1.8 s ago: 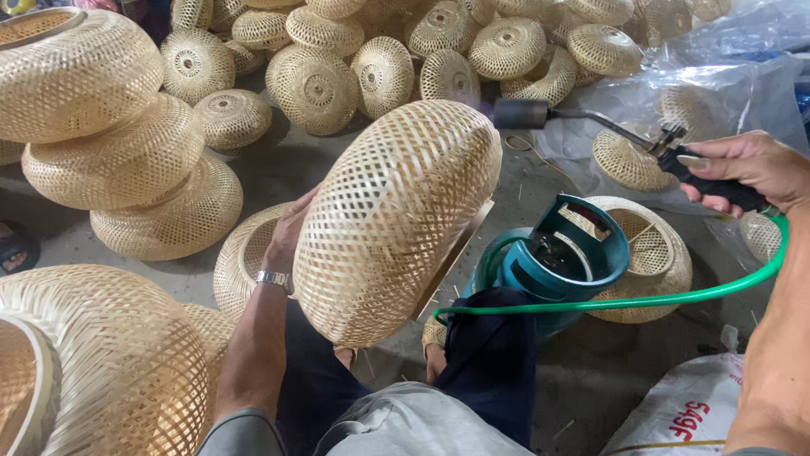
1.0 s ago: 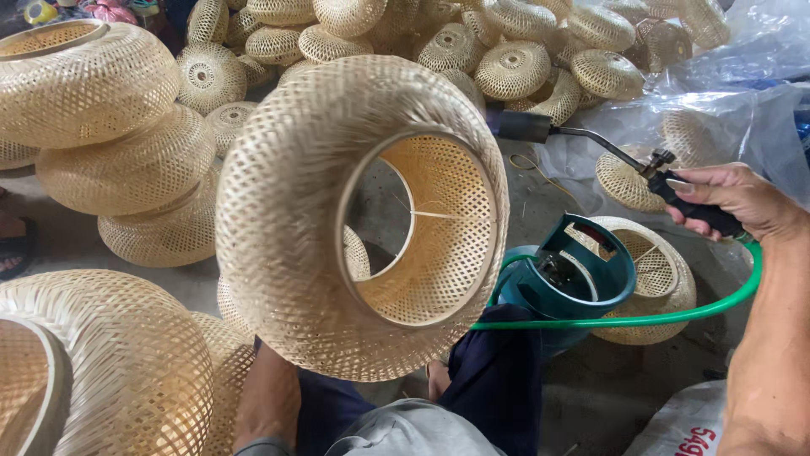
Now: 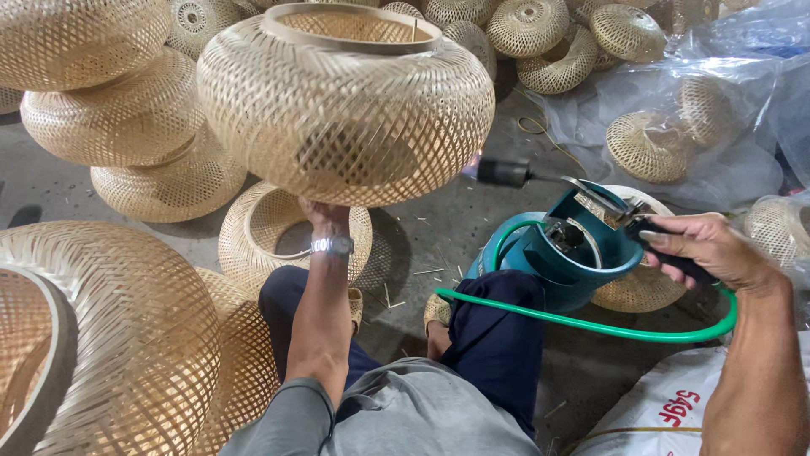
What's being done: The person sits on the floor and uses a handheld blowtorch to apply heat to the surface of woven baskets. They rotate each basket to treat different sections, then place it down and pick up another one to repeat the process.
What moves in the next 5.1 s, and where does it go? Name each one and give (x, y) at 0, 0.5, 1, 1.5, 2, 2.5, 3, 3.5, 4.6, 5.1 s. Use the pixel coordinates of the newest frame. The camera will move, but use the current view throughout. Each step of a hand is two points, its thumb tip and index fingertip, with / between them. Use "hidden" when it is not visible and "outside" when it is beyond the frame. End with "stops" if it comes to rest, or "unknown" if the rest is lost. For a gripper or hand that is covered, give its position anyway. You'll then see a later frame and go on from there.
gas blowtorch with green hose: (607, 210) (573, 208) (590, 200) (573, 212) (579, 200) (603, 160) (584, 130) (583, 237) (578, 171) (583, 193)
round woven bamboo basket: (346, 106) (356, 109) (360, 115) (337, 103) (332, 108) (358, 139) (385, 153) (363, 118) (382, 128) (339, 102)
left hand: (310, 177)/(318, 165) (305, 166)/(312, 157) (304, 169)/(313, 156) (275, 163)/(300, 153) (258, 174)/(297, 158) (267, 175)/(293, 170) (310, 159)/(324, 147) (289, 139)/(307, 133) (311, 127)/(320, 111) (238, 136)/(271, 123)
right hand: (656, 232)/(637, 223) (607, 244)/(592, 230) (631, 232)/(612, 222) (617, 244)/(598, 239) (609, 230)/(593, 232) (634, 182)/(616, 181) (629, 162)/(608, 163) (621, 257)/(612, 264) (635, 206)/(626, 214) (620, 212)/(610, 221)

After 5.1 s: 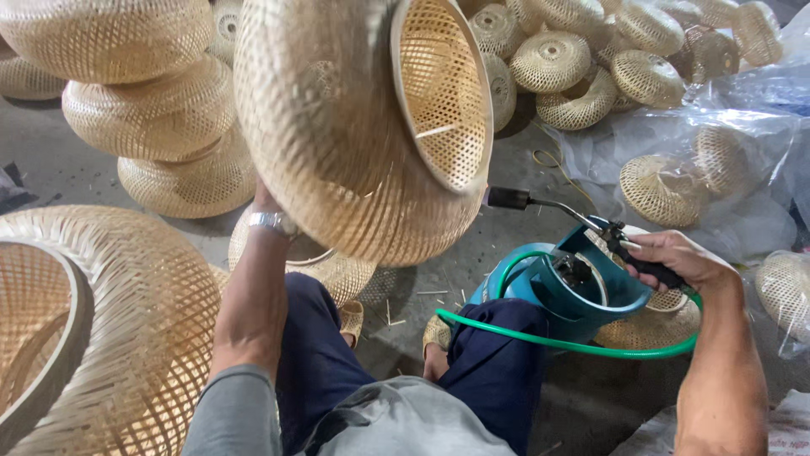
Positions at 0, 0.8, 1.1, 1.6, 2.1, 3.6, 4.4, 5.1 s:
gas blowtorch with green hose: (595, 228) (645, 150) (610, 180) (572, 253) (580, 230) (618, 211) (509, 199) (497, 201)
round woven bamboo basket: (364, 120) (416, 203) (414, 158) (389, 123) (390, 133) (407, 141) (426, 189) (479, 220)
left hand: (266, 145)/(298, 135) (362, 159)/(374, 146) (349, 138)/(354, 125) (310, 118)/(325, 104) (286, 114)/(312, 104) (334, 97)/(338, 107) (454, 193)/(438, 180) (486, 248)/(485, 222)
right hand: (631, 250)/(620, 257) (687, 176)/(668, 176) (658, 213)/(640, 211) (609, 278)/(596, 270) (611, 246)/(606, 256) (615, 259)/(612, 255) (503, 237)/(498, 233) (490, 231)/(486, 232)

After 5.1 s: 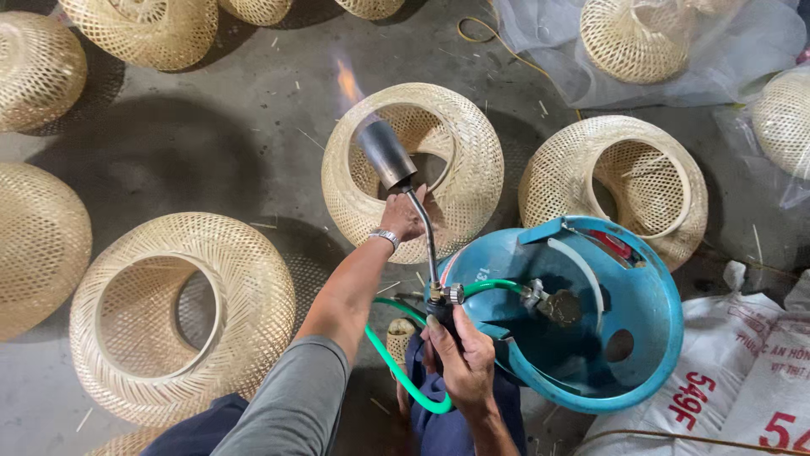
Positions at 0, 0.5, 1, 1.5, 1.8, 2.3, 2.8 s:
gas blowtorch with green hose: (430, 253) (413, 262) (428, 266) (411, 297) (420, 300) (462, 303) (478, 321)
round woven bamboo basket: (413, 172) (398, 169) (430, 194) (430, 194) (430, 194) (430, 194) hidden
round woven bamboo basket: (182, 319) (182, 319) (182, 319) (189, 329) (195, 324) (306, 157) (428, 173)
left hand: (431, 225)/(421, 185) (446, 201)/(434, 151) (288, 338)/(238, 323) (268, 338)/(226, 324) (262, 308)/(233, 308) (355, 224)/(340, 194) (427, 222)/(433, 185)
right hand: (433, 325)/(427, 319) (417, 334)/(412, 331) (420, 336)/(419, 317) (412, 352)/(411, 344) (418, 357)/(417, 340) (450, 375)/(436, 373) (466, 389)/(453, 381)

